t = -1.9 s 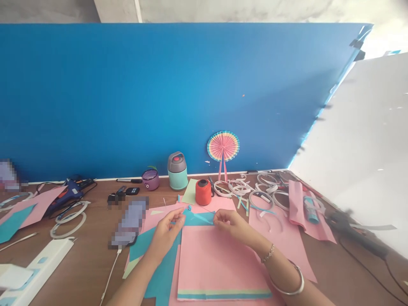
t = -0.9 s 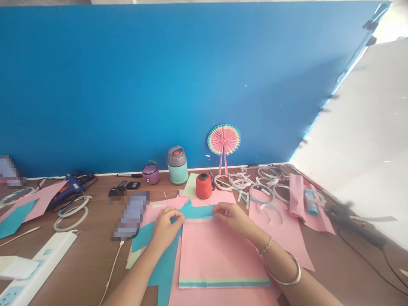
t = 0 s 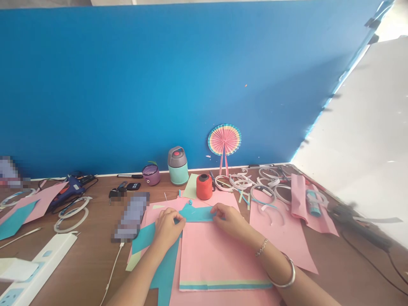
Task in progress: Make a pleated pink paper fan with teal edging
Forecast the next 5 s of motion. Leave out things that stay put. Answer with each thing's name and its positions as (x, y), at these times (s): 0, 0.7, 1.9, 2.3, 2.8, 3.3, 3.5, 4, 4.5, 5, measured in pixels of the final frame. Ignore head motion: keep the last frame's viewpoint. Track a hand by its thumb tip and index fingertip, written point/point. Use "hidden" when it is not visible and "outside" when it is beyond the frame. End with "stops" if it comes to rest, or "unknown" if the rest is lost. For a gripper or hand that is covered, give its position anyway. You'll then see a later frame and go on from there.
left hand: (181, 219)/(182, 224) (181, 220)/(182, 224) (181, 220)/(182, 225) (181, 220)/(182, 225) (181, 220)/(182, 224) (181, 220)/(180, 223) (177, 219)/(178, 219) (196, 235)/(203, 221) stops

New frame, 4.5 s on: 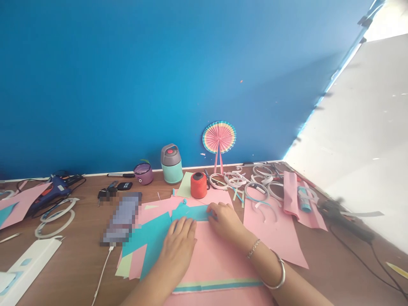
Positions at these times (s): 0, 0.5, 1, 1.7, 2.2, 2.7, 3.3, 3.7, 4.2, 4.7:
pink paper sheet with striped edging: (213, 254) (213, 254) (213, 254) (213, 254) (213, 255) (207, 257) stops
left hand: (190, 236)/(196, 223) (190, 236)/(197, 223) (187, 241)/(205, 226) (192, 251)/(205, 229) (187, 249)/(205, 231) (189, 245)/(200, 232) (181, 251)/(200, 232) (188, 250)/(199, 233) stops

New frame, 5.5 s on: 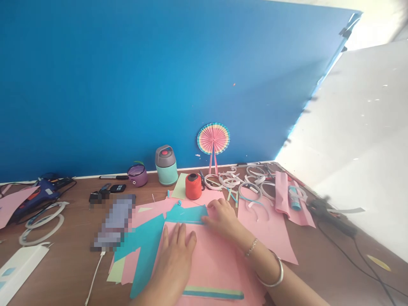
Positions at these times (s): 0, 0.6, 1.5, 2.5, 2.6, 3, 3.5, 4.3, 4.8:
teal paper strip: (259, 204) (234, 204) (198, 204) (196, 205) (196, 203) (203, 214) (203, 213) (203, 218) (203, 219)
left hand: (181, 251)/(192, 235) (183, 246)/(191, 234) (178, 249)/(193, 234) (189, 240)/(199, 235) (189, 241)/(200, 235) (190, 241)/(200, 236) (190, 242)/(204, 227) (190, 240)/(200, 231) (190, 239)/(199, 232)
right hand: (208, 217)/(209, 209) (252, 200)/(245, 197) (212, 217)/(205, 214) (209, 216)/(202, 209) (209, 211)/(203, 206) (211, 217)/(204, 217) (211, 215)/(201, 208) (210, 220)/(202, 209) (211, 220)/(202, 209)

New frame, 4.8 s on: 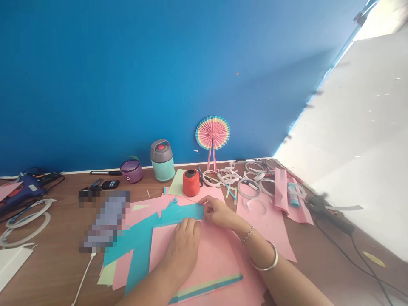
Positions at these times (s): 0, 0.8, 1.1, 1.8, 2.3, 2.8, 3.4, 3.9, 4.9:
teal paper strip: (201, 217) (202, 216) (201, 216) (204, 216) (205, 216) (206, 216) (209, 217) stops
left hand: (188, 237)/(197, 229) (189, 234)/(199, 219) (190, 235)/(199, 220) (192, 234)/(200, 225) (192, 235)/(200, 223) (191, 236)/(198, 226) (190, 237)/(199, 221) (189, 235)/(199, 219) (187, 236)/(196, 218)
right hand: (210, 218)/(200, 206) (210, 218)/(200, 206) (210, 217)/(200, 207) (210, 216)/(204, 205) (210, 216)/(204, 205) (210, 217)/(205, 207) (219, 215)/(214, 206) (219, 205)/(230, 212) (224, 216)/(227, 217)

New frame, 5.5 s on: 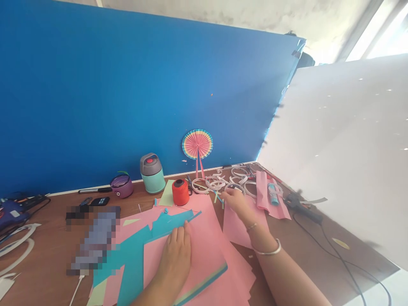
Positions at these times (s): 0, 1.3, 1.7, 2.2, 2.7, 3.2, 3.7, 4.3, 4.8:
pink paper sheet with striped edging: (183, 258) (190, 260) stops
pale yellow-green paper strip: hidden (215, 192) (187, 199) (177, 219) (175, 227) (173, 229) (175, 230) (175, 229) (170, 228)
left hand: (179, 245)/(189, 222) (185, 250)/(198, 245) (174, 208)/(185, 210) (162, 215)/(163, 219) (159, 223)/(160, 224) (155, 222)/(157, 218) (157, 223)/(161, 226) (159, 227)/(163, 234) (153, 227)/(151, 234)
right hand: (222, 198)/(223, 204) (227, 189)/(223, 191) (201, 211)/(203, 217) (197, 227)/(194, 231) (197, 230)/(191, 234) (196, 230)/(190, 235) (193, 232)/(189, 236) (194, 231)/(191, 234) (193, 228)/(190, 230)

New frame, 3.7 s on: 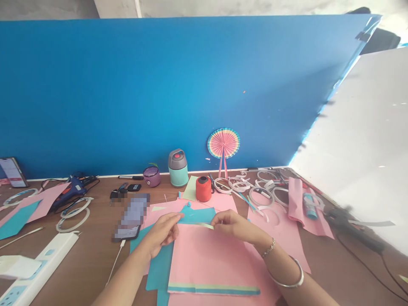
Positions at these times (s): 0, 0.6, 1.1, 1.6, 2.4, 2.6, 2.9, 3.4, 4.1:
left hand: (183, 214)/(185, 218) (185, 218)/(187, 226) (179, 218)/(176, 223) (176, 226)/(176, 229) (173, 228)/(176, 230) (173, 227)/(176, 231) (172, 228)/(176, 230) (172, 227)/(176, 231) (172, 228)/(175, 228)
right hand: (216, 229)/(212, 232) (217, 228)/(214, 231) (215, 225)/(212, 227) (220, 227)/(211, 221) stops

